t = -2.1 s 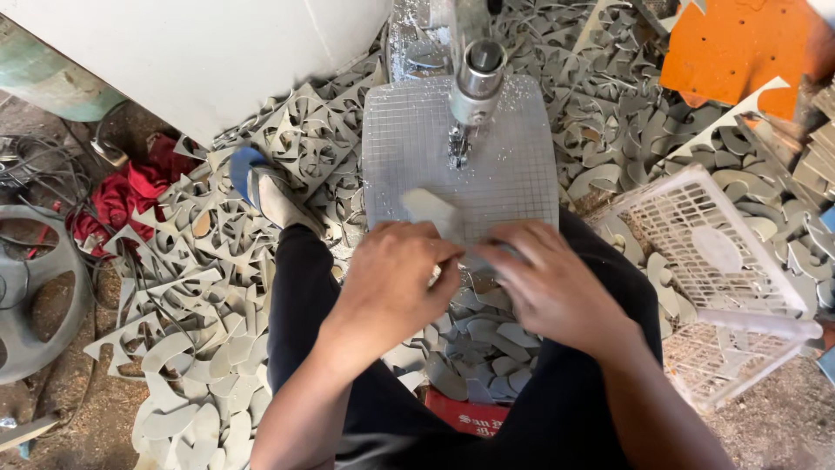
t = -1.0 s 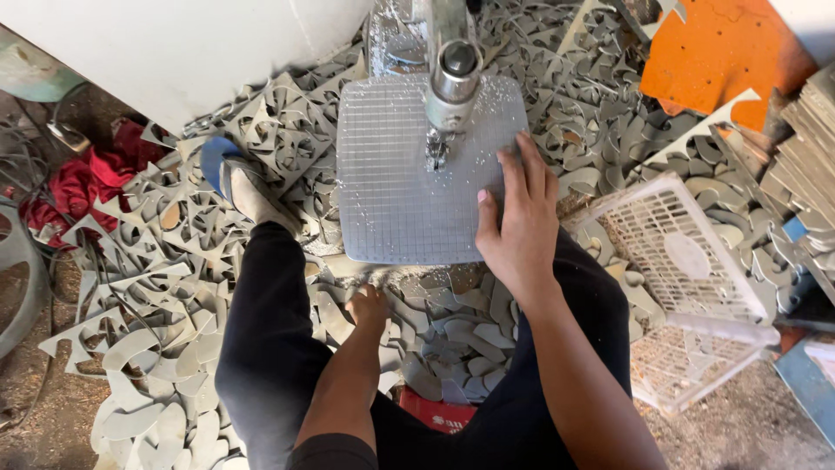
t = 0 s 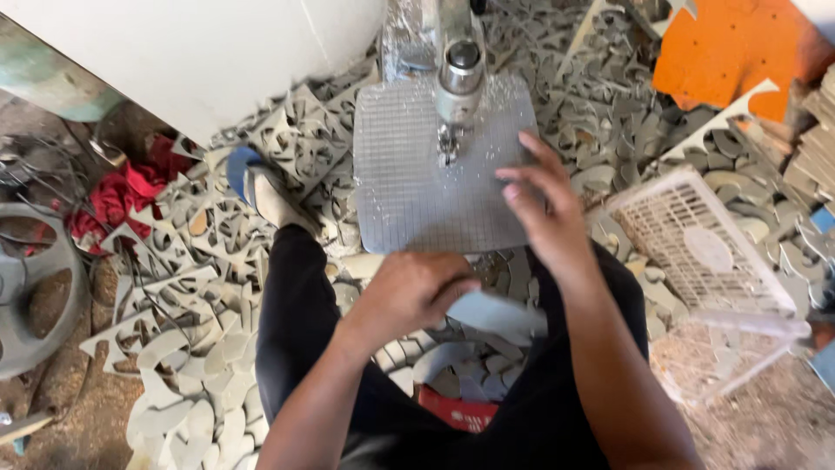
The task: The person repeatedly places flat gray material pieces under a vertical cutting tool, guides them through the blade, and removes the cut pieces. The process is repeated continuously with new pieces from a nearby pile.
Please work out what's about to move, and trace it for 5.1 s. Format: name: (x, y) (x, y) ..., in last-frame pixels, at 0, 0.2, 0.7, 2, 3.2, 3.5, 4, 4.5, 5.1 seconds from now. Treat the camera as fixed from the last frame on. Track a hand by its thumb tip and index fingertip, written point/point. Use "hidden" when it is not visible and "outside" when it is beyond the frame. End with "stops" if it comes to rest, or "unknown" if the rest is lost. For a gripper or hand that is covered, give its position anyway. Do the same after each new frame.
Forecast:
curved flat gray piece: (493, 315) (469, 236) (470, 217) (472, 196) (467, 190) (461, 186) stops
left hand: (481, 286)/(467, 284) (437, 222)/(435, 220) (445, 228)/(425, 195) (465, 217)/(435, 168) (449, 210)/(436, 152) (442, 202)/(434, 145) (437, 195)/(435, 134) (445, 202)/(423, 147) (447, 205)/(426, 157)
right hand: (503, 189)/(498, 172) (511, 232)/(504, 203) (504, 252)/(507, 207) (499, 224)/(503, 187) (481, 221)/(498, 183) (472, 218)/(492, 183) (457, 212)/(486, 184) (457, 205)/(487, 178) (463, 209)/(487, 178)

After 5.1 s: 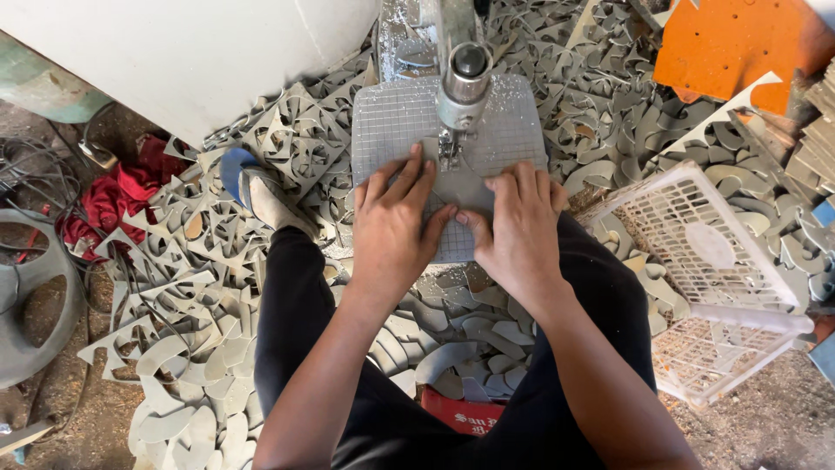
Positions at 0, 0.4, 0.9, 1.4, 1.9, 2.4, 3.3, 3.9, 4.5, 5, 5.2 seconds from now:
curved flat gray piece: (459, 187) (461, 184) (461, 180) (461, 187) (458, 185) (453, 181) (448, 180) (449, 188) (443, 176) (440, 169) (438, 166)
left hand: (448, 212)/(428, 163) (447, 205)/(429, 159) (448, 193)/(429, 147) (443, 184)/(432, 134) (438, 177)/(439, 128) (464, 214)/(422, 143) (442, 202)/(428, 131) (461, 232)/(425, 156) (450, 224)/(427, 151) (437, 211)/(411, 150) (430, 208)/(406, 151)
right hand: (465, 215)/(489, 185) (464, 209)/(489, 180) (456, 206)/(485, 180) (462, 223)/(488, 196) (454, 217)/(480, 196) (458, 233)/(482, 194) (439, 246)/(476, 161) (453, 248)/(475, 169) (475, 202)/(476, 163) stops

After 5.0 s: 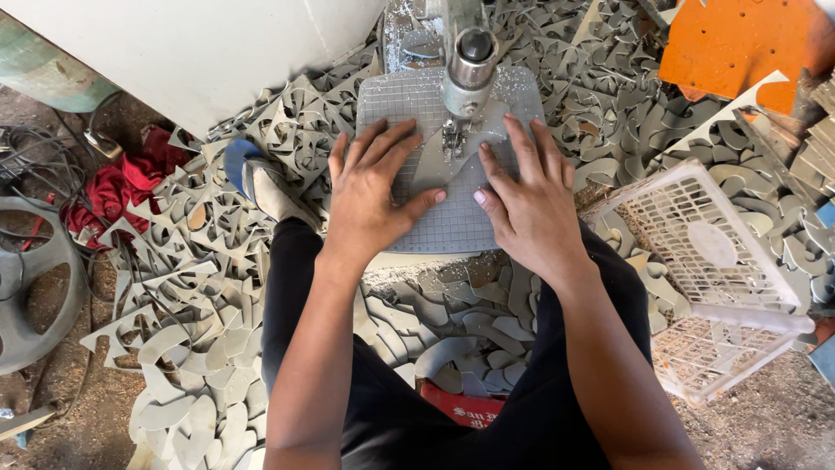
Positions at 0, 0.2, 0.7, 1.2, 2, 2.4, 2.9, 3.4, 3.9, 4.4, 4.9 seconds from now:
curved flat gray piece: (446, 157) (444, 154) (449, 147) (450, 142) (452, 118) (402, 102) (464, 236) (682, 281) hidden hidden hidden
curved flat gray piece: hidden hidden hidden hidden hidden hidden hidden hidden hidden (489, 346) (455, 205)
left hand: (443, 199)/(416, 136) (435, 196)/(412, 137) (424, 182)/(403, 137) (421, 164)/(402, 137) (429, 117)/(419, 88) (379, 127)/(364, 122) (397, 244)/(393, 235) (510, 370)/(494, 352) (467, 329)/(464, 325) (506, 328)/(512, 311) (448, 218)/(443, 218)
right hand: (481, 194)/(484, 153) (477, 196)/(482, 156) (478, 202)/(481, 162) (482, 205)/(483, 169) (478, 196)/(487, 147) (529, 178)/(558, 133) (519, 262)/(519, 219) (724, 264)/(758, 235) (510, 183)/(521, 143) (529, 182)/(529, 154) (482, 244)/(492, 193)

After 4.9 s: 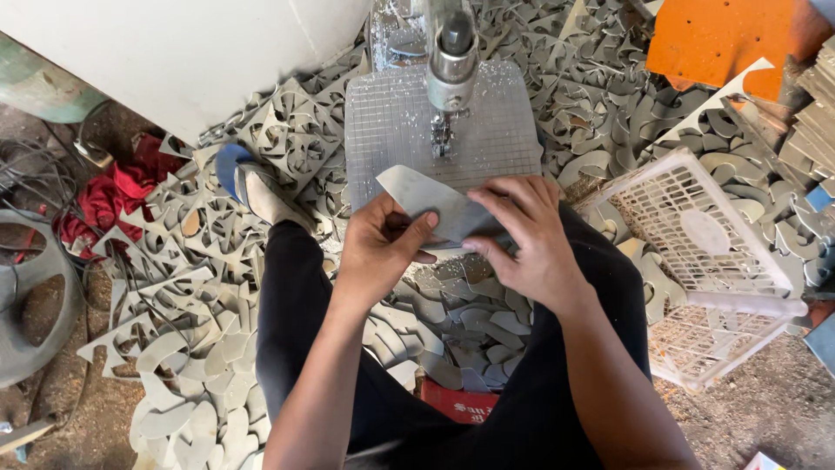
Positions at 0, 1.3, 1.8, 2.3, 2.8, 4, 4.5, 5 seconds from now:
curved flat gray piece: (437, 205) (458, 195) (457, 189) (458, 185) (459, 185) (460, 182) (458, 180) (469, 185)
left hand: (430, 217)/(426, 217) (444, 223)/(429, 192) (448, 213)/(430, 183) (449, 210)/(430, 181) (450, 207)/(429, 178) (445, 198)/(426, 169) (462, 197)/(425, 163) (460, 193)/(423, 161)
right hand: (465, 242)/(472, 192) (482, 232)/(488, 191) (484, 216)/(487, 179) (482, 214)/(488, 176) (482, 213)/(488, 175) (476, 211)/(486, 172) (469, 209)/(484, 170) (483, 215)/(502, 180)

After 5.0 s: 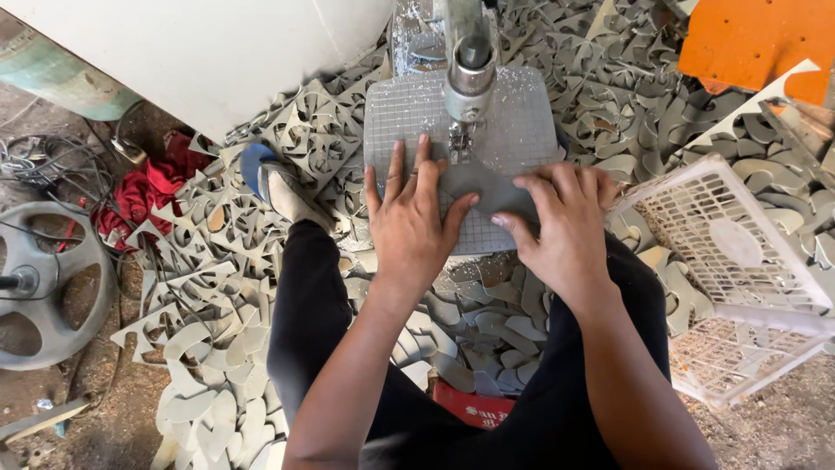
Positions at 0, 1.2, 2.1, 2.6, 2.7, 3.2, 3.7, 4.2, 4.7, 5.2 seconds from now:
curved flat gray piece: (485, 189) (478, 184) (481, 182) (480, 185) (480, 186) (479, 185) (476, 186) (469, 183) stops
left hand: (475, 197)/(439, 164) (464, 187)/(438, 136) (464, 180)/(442, 138) (468, 195)/(430, 145) (468, 194)/(431, 142) (465, 190)/(434, 136) (461, 184)/(436, 132) (452, 176)/(439, 124) (449, 168)/(435, 120) (465, 203)/(440, 159)
right hand: (498, 220)/(519, 185) (481, 213)/(513, 189) (478, 208)/(512, 186) (478, 213)/(509, 188) (484, 220)/(508, 188) (487, 226)/(510, 202) (487, 230)/(504, 203) (471, 225)/(492, 209) (457, 218)/(480, 208) (479, 226)/(492, 210)

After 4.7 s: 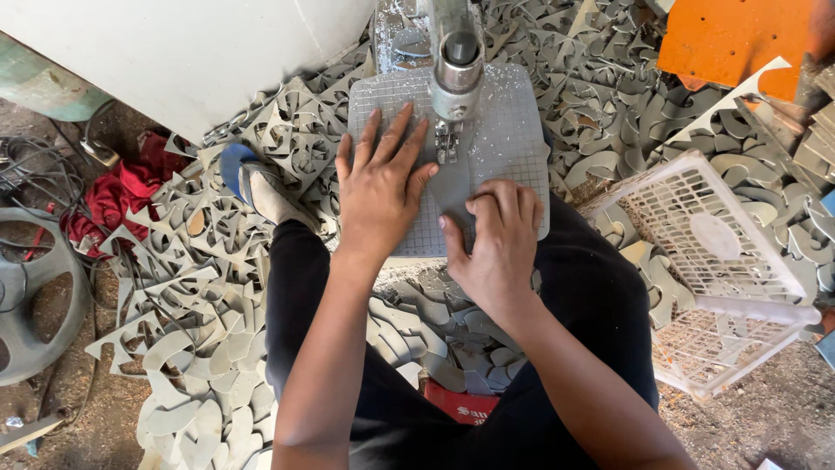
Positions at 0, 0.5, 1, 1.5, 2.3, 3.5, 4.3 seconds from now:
curved flat gray piece: (451, 183) (454, 185) (456, 181) (453, 181) (447, 182) (436, 170) (440, 153)
left hand: (436, 169)/(421, 120) (454, 205)/(428, 160) (454, 201)/(426, 158) (448, 196)/(425, 149) (476, 220)/(423, 137) (441, 201)/(419, 140) (430, 186)/(414, 142)
right hand: (446, 220)/(469, 210) (468, 227)/(482, 211) (466, 221)/(481, 206) (457, 233)/(476, 206) (483, 188)/(472, 150) (483, 190)/(475, 156) (485, 192)/(475, 159)

